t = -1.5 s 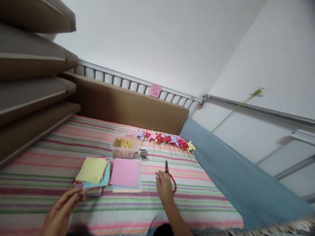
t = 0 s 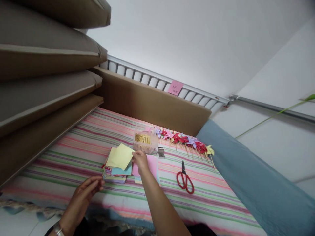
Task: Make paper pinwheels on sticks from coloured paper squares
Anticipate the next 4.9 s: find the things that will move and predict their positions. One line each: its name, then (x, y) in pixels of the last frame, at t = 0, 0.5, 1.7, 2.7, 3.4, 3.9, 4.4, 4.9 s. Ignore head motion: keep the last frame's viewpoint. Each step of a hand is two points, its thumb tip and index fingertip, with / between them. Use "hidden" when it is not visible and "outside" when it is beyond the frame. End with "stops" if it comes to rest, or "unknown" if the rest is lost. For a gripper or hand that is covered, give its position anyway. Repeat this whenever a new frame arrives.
yellow paper square: (122, 157) (145, 190) (163, 189) (168, 230) outside outside outside outside
red-handled scissors: (185, 178) (185, 178) (210, 216) outside outside outside outside outside
left hand: (99, 181)/(101, 178) (140, 185)/(138, 176) (155, 184)/(148, 176) (156, 213)/(151, 198) (164, 225)/(163, 220) (166, 226)/(165, 218) (165, 223)/(162, 211) outside/(167, 233)
right hand: (133, 150)/(133, 152) (152, 181)/(150, 183) (208, 227)/(195, 219) outside outside outside outside outside/(195, 232)

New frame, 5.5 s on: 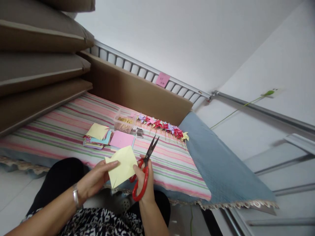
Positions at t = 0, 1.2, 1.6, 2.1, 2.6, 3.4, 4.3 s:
yellow paper square: (122, 166) (111, 156) (115, 159) (118, 159) (110, 154) (121, 167) (112, 163)
red-handled scissors: (144, 167) (129, 204) (130, 203) (133, 205) (135, 210) (141, 173) (134, 214)
left hand: (120, 160)/(125, 158) (113, 157)/(115, 155) (115, 160)/(117, 156) (120, 161)/(122, 156) (113, 156)/(113, 152) (122, 166)/(126, 161) (117, 165)/(119, 161)
right hand: (135, 164)/(140, 157) (117, 207)/(118, 203) (118, 206)/(118, 203) (122, 207)/(122, 205) (131, 214)/(128, 207) (132, 170)/(137, 160) (124, 218)/(122, 217)

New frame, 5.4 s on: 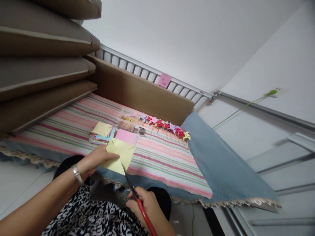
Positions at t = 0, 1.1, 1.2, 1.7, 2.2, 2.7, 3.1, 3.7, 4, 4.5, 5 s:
yellow paper square: (120, 155) (126, 161) (123, 158) (116, 153) (117, 155) (118, 156) (118, 156) (118, 156) (113, 150) (120, 171) (122, 156)
red-handled scissors: (138, 200) (144, 164) (141, 165) (137, 197) (138, 198) (137, 198) (137, 197) (138, 197) (139, 199) (140, 167) (140, 163)
left hand: (122, 155)/(123, 152) (127, 159)/(129, 155) (125, 158)/(126, 153) (118, 153)/(118, 150) (119, 154)/(120, 151) (120, 155)/(120, 152) (120, 155)/(121, 152) (121, 155)/(121, 152) (116, 150)/(115, 148) (123, 169)/(126, 166) (124, 158)/(127, 154)
right hand: (129, 204)/(128, 202) (135, 162)/(140, 154) (133, 164)/(137, 155) (127, 200)/(125, 196) (128, 201)/(126, 198) (126, 201)/(125, 197) (127, 201)/(126, 197) (127, 199)/(126, 197) (134, 205)/(130, 196) (132, 169)/(132, 155) (132, 161)/(136, 153)

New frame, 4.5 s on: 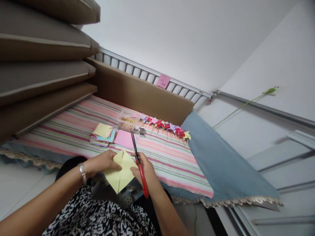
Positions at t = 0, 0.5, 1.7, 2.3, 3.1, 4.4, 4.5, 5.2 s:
yellow paper square: (120, 170) (123, 156) (115, 146) (117, 145) (114, 143) (117, 150) (115, 148) (117, 151)
red-handled scissors: (140, 166) (140, 163) (138, 183) (137, 183) (139, 190) (142, 165) (143, 174) (140, 197)
left hand: (123, 169)/(127, 166) (125, 158)/(127, 154) (119, 146)/(119, 144) (119, 146)/(121, 142) (117, 145)/(117, 141) (121, 151)/(122, 145) (118, 149)/(118, 145) (121, 153)/(122, 148)
right hand: (133, 168)/(132, 155) (132, 161)/(136, 152) (128, 184)/(127, 187) (128, 183)/(127, 185) (135, 198)/(130, 190) (132, 163)/(135, 154) (131, 174)/(133, 163) (127, 198)/(127, 193)

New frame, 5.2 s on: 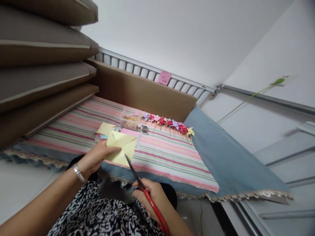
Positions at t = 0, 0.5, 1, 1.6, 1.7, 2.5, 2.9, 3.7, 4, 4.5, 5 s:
yellow paper square: (121, 147) (122, 147) (121, 147) (120, 143) (119, 141) (114, 142) (123, 143) (136, 136) (116, 138) (118, 144) (131, 139)
red-handled scissors: (144, 190) (144, 188) (143, 188) (143, 184) (144, 183) (163, 156) (166, 153) stops
left hand: (125, 149)/(125, 144) (125, 149)/(126, 144) (125, 148)/(126, 143) (123, 143)/(126, 139) (122, 142)/(123, 138) (113, 144)/(116, 142) (120, 143)/(124, 141) (118, 140)/(120, 135) (119, 143)/(121, 143) (117, 145)/(119, 137) (117, 146)/(121, 145)
right hand: (132, 191)/(132, 188) (132, 189)/(131, 187) (131, 190)/(131, 188) (132, 185)/(132, 183) (136, 187)/(134, 182) (161, 156)/(164, 152) (146, 144)/(144, 145) (137, 138)/(135, 142) (114, 152)/(111, 148) (138, 144)/(139, 141) (139, 139)/(138, 140)

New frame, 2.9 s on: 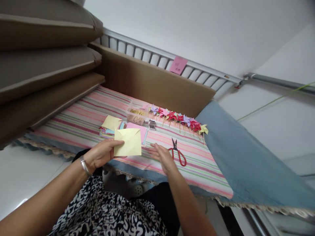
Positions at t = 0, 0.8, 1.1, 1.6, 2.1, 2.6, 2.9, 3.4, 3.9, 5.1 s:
yellow paper square: (127, 142) (143, 137) (119, 139) (122, 145) (138, 141) (124, 153) (125, 154) (128, 155) (128, 155) (136, 155)
left hand: (125, 143)/(129, 140) (121, 143)/(125, 135) (123, 145)/(125, 145) (121, 146)/(123, 137) (121, 148)/(125, 146) (123, 152)/(127, 145) (126, 157)/(129, 152) (130, 159)/(131, 157) (129, 159)/(132, 156) (128, 151)/(130, 150)
right hand: (155, 144)/(151, 144) (144, 139)/(143, 144) (117, 156)/(114, 150) (146, 147)/(146, 143) (148, 142)/(146, 142) (135, 167)/(127, 166) (132, 170)/(126, 168) (130, 162)/(129, 164) (132, 160)/(131, 161) (138, 154)/(142, 140)

